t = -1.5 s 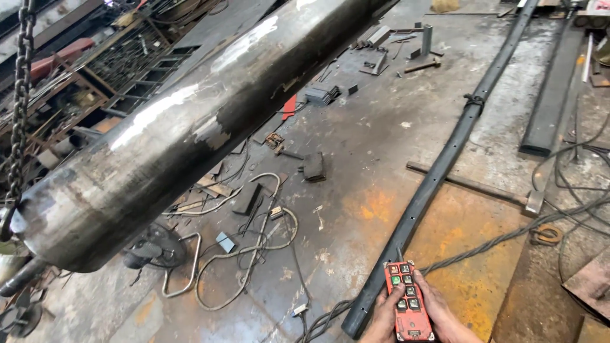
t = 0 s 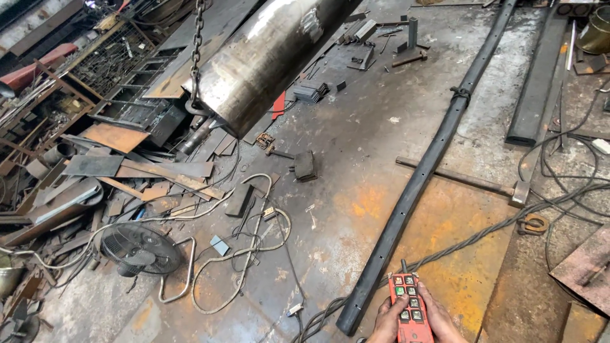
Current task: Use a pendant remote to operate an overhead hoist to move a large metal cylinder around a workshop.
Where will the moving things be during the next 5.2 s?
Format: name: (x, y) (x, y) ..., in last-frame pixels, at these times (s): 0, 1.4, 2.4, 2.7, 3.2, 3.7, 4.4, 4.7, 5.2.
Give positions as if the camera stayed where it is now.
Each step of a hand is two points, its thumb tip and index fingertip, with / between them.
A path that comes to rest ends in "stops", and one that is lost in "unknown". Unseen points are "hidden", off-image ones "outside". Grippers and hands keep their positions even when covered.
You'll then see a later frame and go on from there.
red pendant remote control: (410, 310) (454, 221) (428, 141) (446, 108) (463, 90) (439, 63) (431, 32) outside outside
left hand: (404, 296)/(410, 293) (449, 207)/(450, 208) (422, 128)/(423, 133) (442, 92)/(442, 96) (458, 78)/(457, 83) (437, 45)/(436, 50) (432, 12)/(431, 17) outside outside
right hand: (423, 286)/(412, 289) (467, 200)/(450, 208) (435, 125)/(423, 136) (454, 94)/(441, 106) (471, 74)/(460, 85) (449, 59)/(441, 69) (444, 30)/(437, 38) outside/(445, 3) outside

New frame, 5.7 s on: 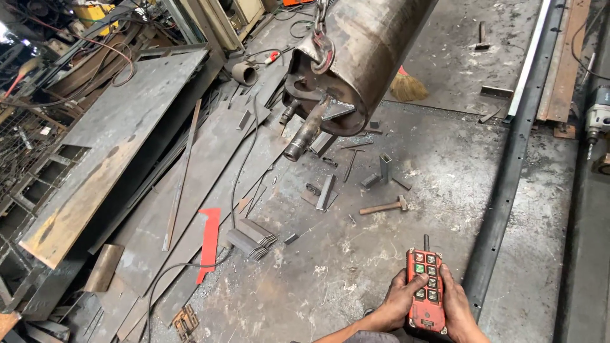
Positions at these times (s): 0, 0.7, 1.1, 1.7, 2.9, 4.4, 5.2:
red pendant remote control: (425, 290) (439, 296) (456, 300) (465, 251) (493, 91) (465, 32) outside
left hand: (424, 276)/(427, 271) (438, 279)/(440, 276) (456, 285)/(456, 282) (466, 234)/(466, 236) (493, 76)/(494, 81) (465, 19)/(467, 25) outside
right hand: (445, 268)/(429, 269) (460, 274)/(441, 275) (478, 279)/(456, 284) (485, 233)/(464, 239) (507, 74)/(489, 88) (479, 21)/(467, 34) outside

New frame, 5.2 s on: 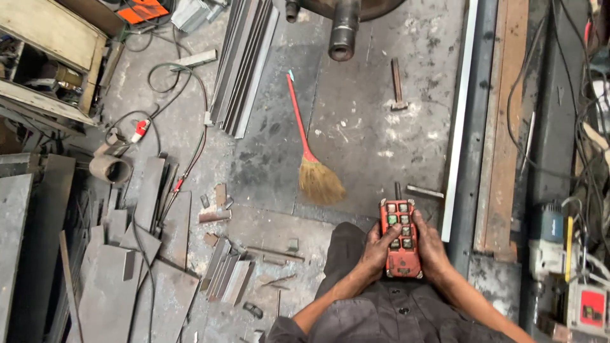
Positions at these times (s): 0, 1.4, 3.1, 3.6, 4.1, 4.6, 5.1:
red pendant remote control: (400, 238) (342, 0) hidden hidden outside outside outside
left hand: (398, 225)/(401, 220) outside unknown
right hand: (418, 212)/(399, 219) outside unknown

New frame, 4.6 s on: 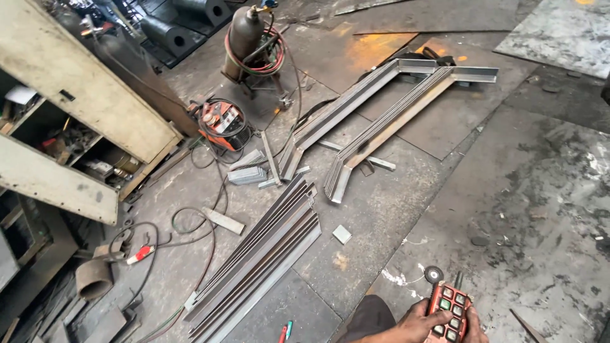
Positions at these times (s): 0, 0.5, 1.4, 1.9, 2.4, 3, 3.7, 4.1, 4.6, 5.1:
red pendant remote control: (446, 317) (443, 269) (505, 174) (549, 135) (573, 69) (582, 61) outside outside outside outside
left hand: (448, 314)/(448, 306) (450, 253)/(453, 251) (515, 153)/(515, 157) (552, 121)/(550, 124) (577, 57)/(579, 64) (603, 36)/(596, 43) outside outside outside outside
right hand: (474, 308)/(462, 297) (472, 260)/(456, 259) (534, 166)/(514, 171) (579, 122)/(558, 128) (607, 57)/(586, 66) outside/(592, 64) outside outside outside outside

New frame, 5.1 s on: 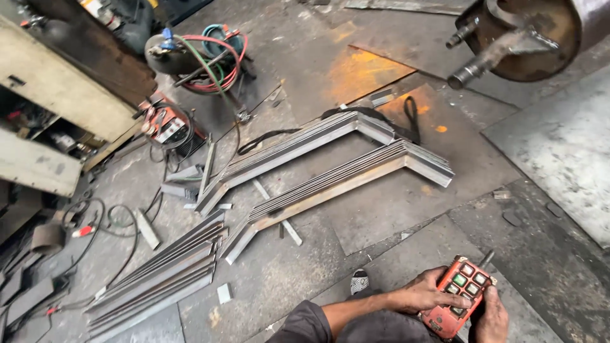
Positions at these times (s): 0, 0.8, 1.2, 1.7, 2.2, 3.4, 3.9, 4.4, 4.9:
red pendant remote control: (456, 297) (433, 277) (430, 275) (428, 280) (457, 294) outside outside outside outside
left hand: (465, 302)/(465, 281) (439, 280)/(442, 264) (435, 276)/(438, 262) (436, 279)/(443, 264) (471, 296)/(474, 280) (609, 228)/(595, 225) outside outside outside
right hand: (492, 288)/(476, 280) (469, 270)/(454, 264) (465, 267)/(452, 262) (464, 272)/(452, 265) (495, 287)/(476, 279) unknown

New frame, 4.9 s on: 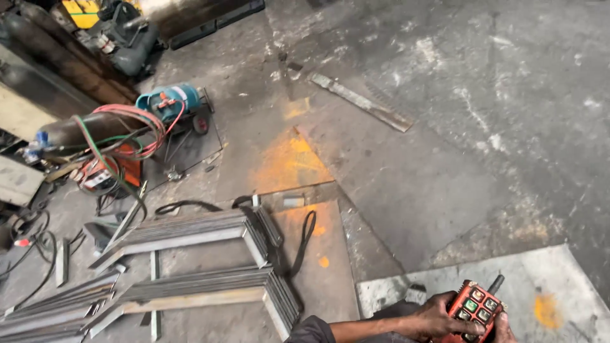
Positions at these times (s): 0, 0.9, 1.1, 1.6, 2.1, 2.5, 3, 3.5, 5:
red pendant remote control: (470, 316) (597, 148) outside outside outside outside outside outside outside
left hand: (477, 324)/(471, 311) outside outside outside outside outside outside outside outside
right hand: (507, 309)/(491, 297) outside/(604, 150) outside outside outside outside outside outside outside

